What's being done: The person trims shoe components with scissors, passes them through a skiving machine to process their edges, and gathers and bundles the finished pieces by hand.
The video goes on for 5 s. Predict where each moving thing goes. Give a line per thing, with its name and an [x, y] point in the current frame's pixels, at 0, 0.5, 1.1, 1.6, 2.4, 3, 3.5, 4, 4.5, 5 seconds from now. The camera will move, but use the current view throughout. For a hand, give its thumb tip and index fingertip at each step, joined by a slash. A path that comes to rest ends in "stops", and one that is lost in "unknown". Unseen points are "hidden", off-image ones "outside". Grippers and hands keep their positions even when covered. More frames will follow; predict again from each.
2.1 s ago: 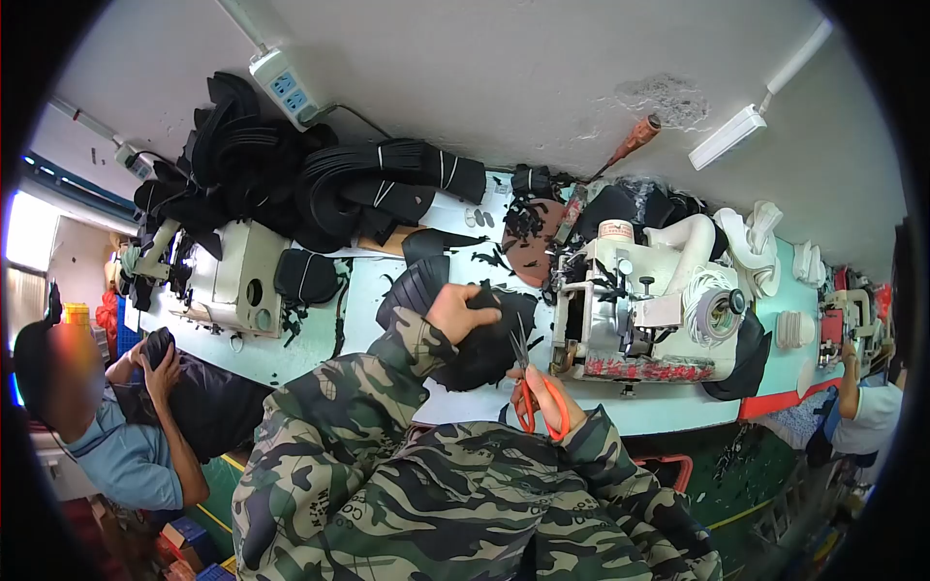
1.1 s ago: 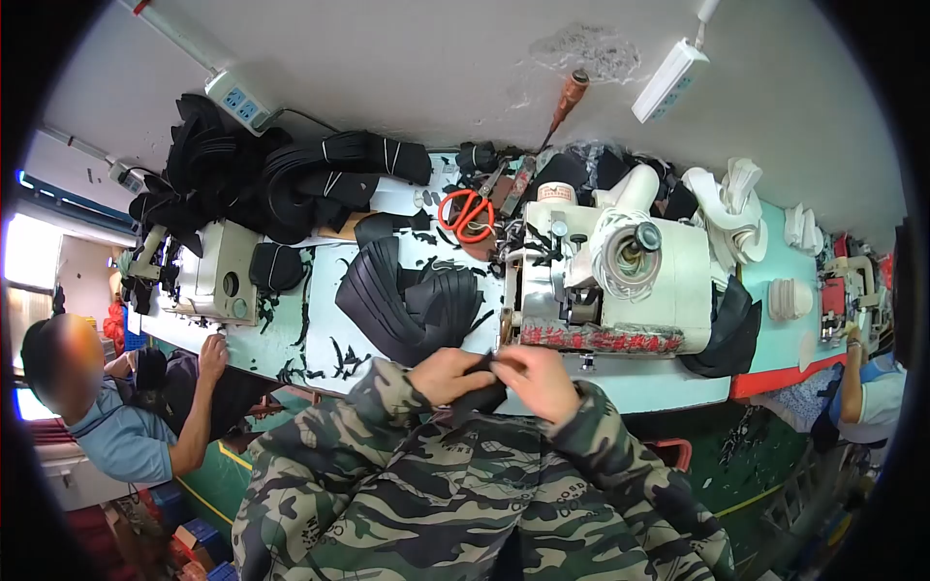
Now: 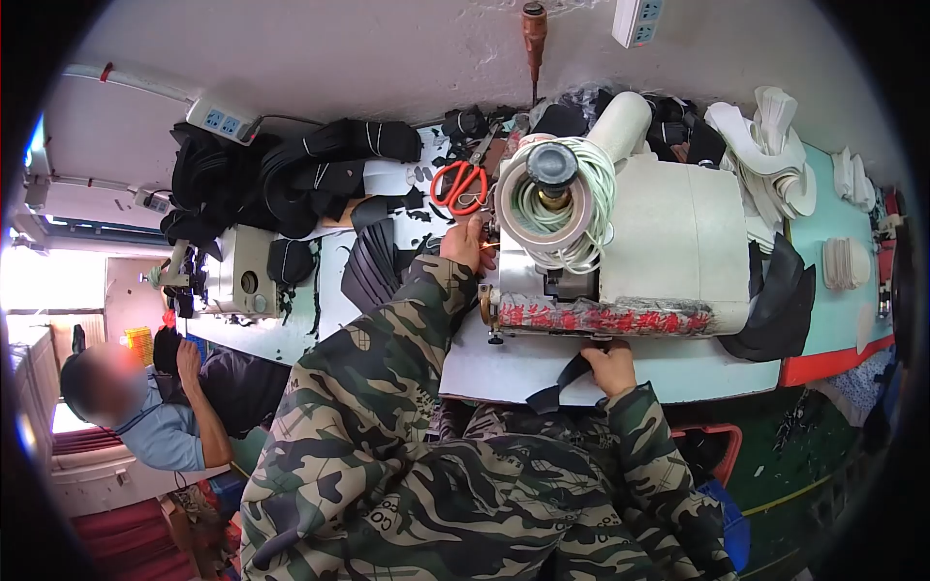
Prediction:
left hand: [476, 216]/[489, 239] [469, 214]/[480, 215] [475, 213]/[481, 232] [479, 219]/[488, 225] [542, 397]/[535, 388] [507, 413]/[509, 395] [494, 326]/[498, 333] [497, 321]/[504, 289] [490, 265]/[506, 264] [489, 259]/[510, 272]

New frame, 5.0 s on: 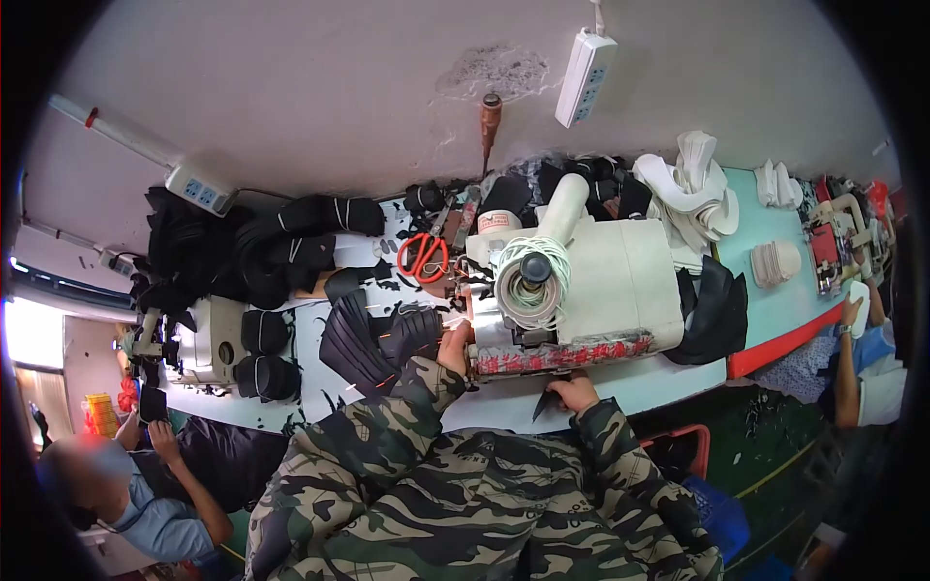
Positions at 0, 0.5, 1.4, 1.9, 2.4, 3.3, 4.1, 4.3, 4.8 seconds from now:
small black fabric scrap: [546, 401] [545, 400] [546, 397] [555, 399] [549, 427] [486, 355] [544, 382] [565, 384] [568, 391]
left hand: [462, 319]/[479, 327] [444, 283]/[441, 290] [435, 296]/[441, 289] [475, 377]/[480, 382] [454, 396]/[459, 387] [481, 338]/[477, 351] [536, 374]/[549, 386] [539, 389]/[544, 405] [531, 381]/[542, 405]
right hand: [549, 385]/[553, 383] [549, 383]/[557, 374] [551, 382]/[555, 382] [552, 381]/[557, 382] [538, 419]/[539, 397] [543, 358]/[542, 348] [579, 372]/[590, 354] [578, 382]/[578, 383] [585, 388]/[583, 384]

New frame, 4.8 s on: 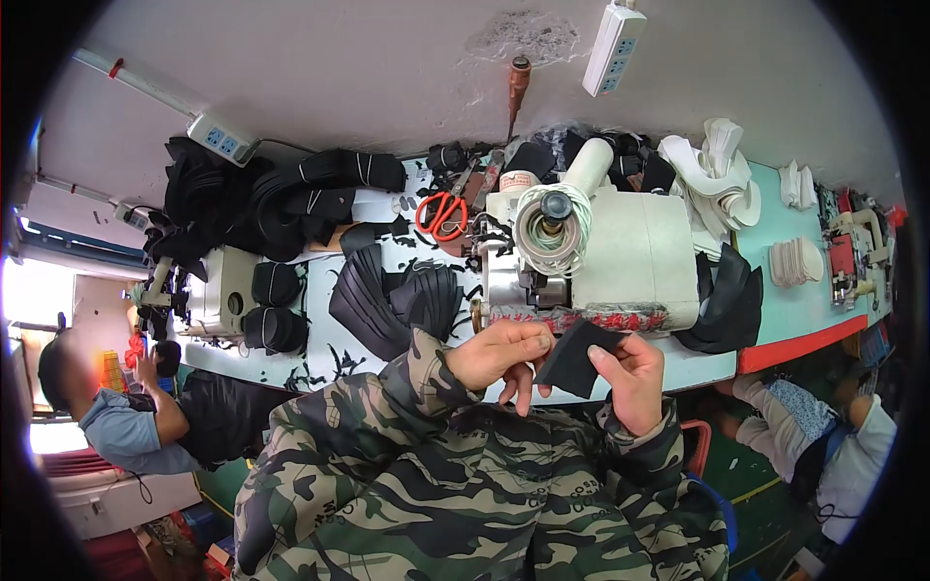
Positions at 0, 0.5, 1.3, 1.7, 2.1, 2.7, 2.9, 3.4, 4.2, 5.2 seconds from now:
small black fabric scrap: [577, 359] [447, 221] [432, 183] [432, 183] [432, 183] [432, 183] [432, 183] [432, 183] hidden hidden
curved black shoe piece: hidden hidden hidden [419, 300] [447, 351] [484, 315] [485, 312] [493, 312] [649, 284] [704, 312]
left hand: [542, 336]/[550, 365] [420, 259]/[427, 280] [474, 289]/[469, 280] [418, 324]/[405, 325] [454, 342]/[459, 341] [499, 306]/[493, 309] [500, 292]/[500, 289] [498, 278]/[500, 269] [508, 301]/[511, 305] [416, 323]/[398, 327]
right hand: [596, 351]/[594, 346] [537, 359]/[534, 352] [526, 378]/[524, 376] [527, 379]/[524, 378] [518, 381]/[519, 340] [532, 339]/[525, 330] [530, 339]/[524, 327] [530, 342]/[525, 325] [698, 257]/[695, 262] [712, 351]/[720, 332]

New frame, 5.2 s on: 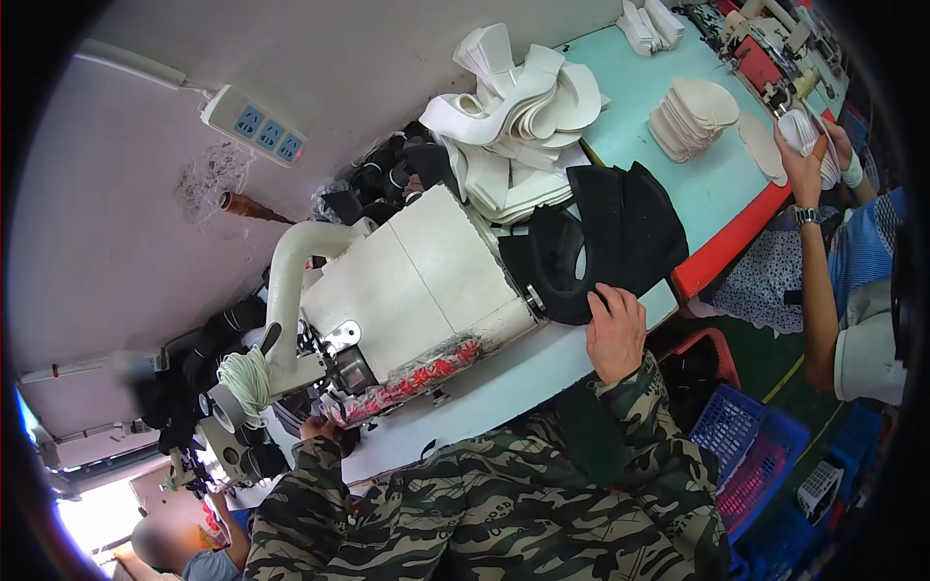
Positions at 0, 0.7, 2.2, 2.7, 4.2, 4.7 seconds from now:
curved black shoe piece: hidden [303, 446] [361, 350] [581, 216] hidden hidden
curved black shoe piece: hidden hidden hidden [321, 407] [347, 406] [376, 368]
left hand: [335, 416]/[326, 424] [305, 420]/[313, 412] [329, 382]/[329, 378] [332, 417]/[312, 412] [333, 378]/[335, 362] [330, 347]/[328, 333]
right hand: [598, 321]/[596, 295] [239, 425]/[217, 409] [363, 353]/[375, 338] [618, 235]/[614, 217] [379, 403]/[376, 391] [386, 408]/[383, 396]

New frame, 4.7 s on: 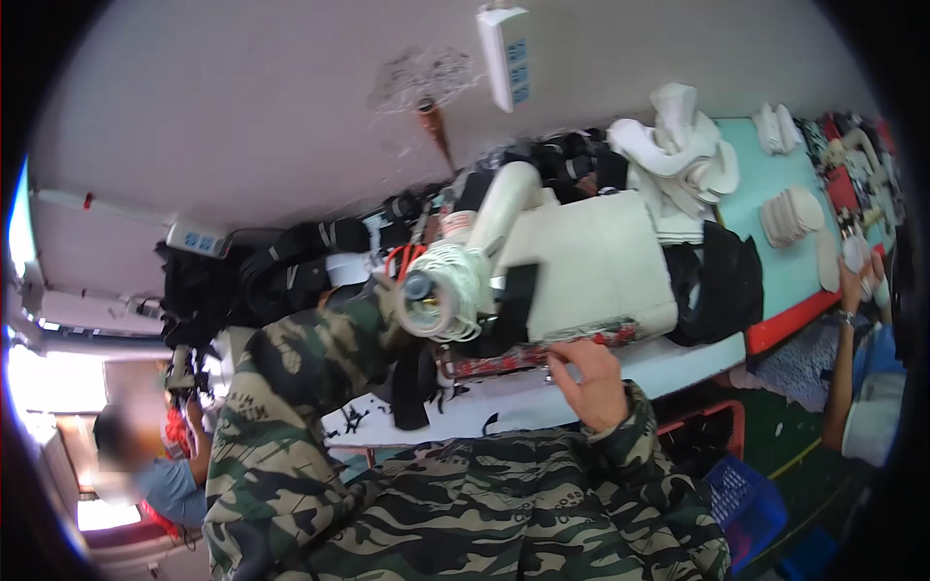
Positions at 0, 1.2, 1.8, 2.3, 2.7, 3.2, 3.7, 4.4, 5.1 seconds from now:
curved black shoe piece: [497, 331] [723, 314] [731, 297] [731, 297] [731, 297] [731, 297] hidden hidden hidden
curved black shoe piece: hidden hidden hidden hidden hidden [408, 369] [410, 378] [468, 355] [518, 318]
left hand: [463, 294]/[460, 281] [676, 364]/[674, 336] [645, 418]/[647, 393] [441, 383]/[429, 369] [416, 381]/[403, 360] [409, 363]/[392, 357] [412, 360]/[419, 354] [475, 314]/[474, 303] [477, 329]/[480, 305]
right hand: [557, 361]/[558, 349] [729, 317]/[724, 307] [738, 361]/[733, 359] [684, 343]/[678, 342] [662, 364]/[654, 366] [681, 324]/[681, 297] [500, 390]/[493, 363] [494, 384]/[486, 372] [535, 303]/[556, 286]

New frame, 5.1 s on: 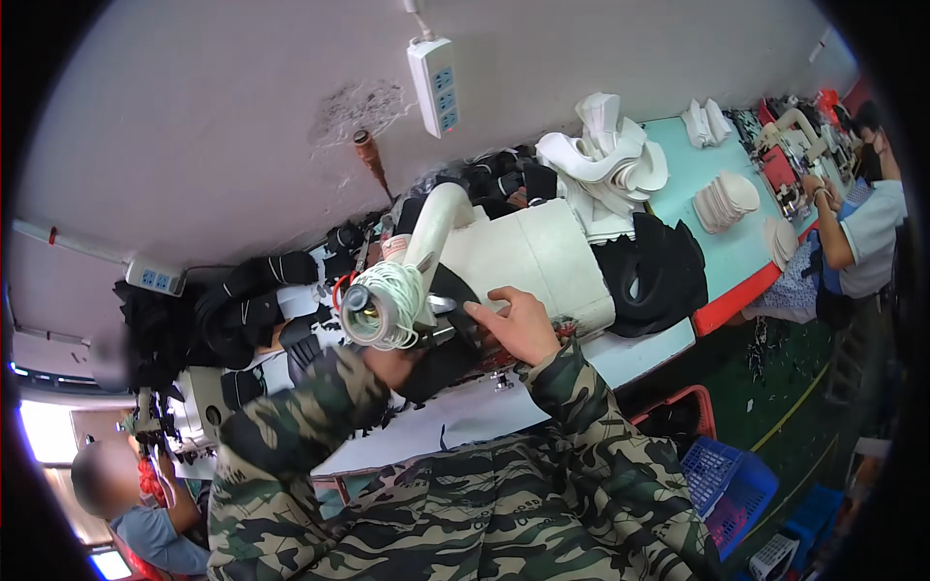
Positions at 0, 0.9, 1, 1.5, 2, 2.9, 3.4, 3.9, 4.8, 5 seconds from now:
curved black shoe piece: [459, 328] [534, 292] [636, 286] [655, 289] [666, 287] hidden hidden hidden hidden hidden
curved black shoe piece: hidden hidden hidden [357, 377] [358, 391] [445, 353] [495, 303] [588, 309] [653, 301] [657, 300]
left hand: [424, 345]/[424, 321] [417, 371]/[414, 361] [372, 364]/[366, 360] [367, 388]/[341, 377] [342, 370]/[339, 376] [403, 310]/[402, 295] [431, 356]/[432, 352] [529, 356]/[529, 364] [627, 375]/[640, 343] [502, 416]/[493, 403]
right hand: [474, 312]/[494, 296] [554, 297]/[554, 291] [664, 263]/[666, 254] [651, 316]/[646, 309] [621, 342]/[621, 327] [487, 387]/[482, 374] [489, 382]/[482, 357] [564, 340]/[557, 325] [667, 300]/[670, 299] [671, 298]/[676, 297]

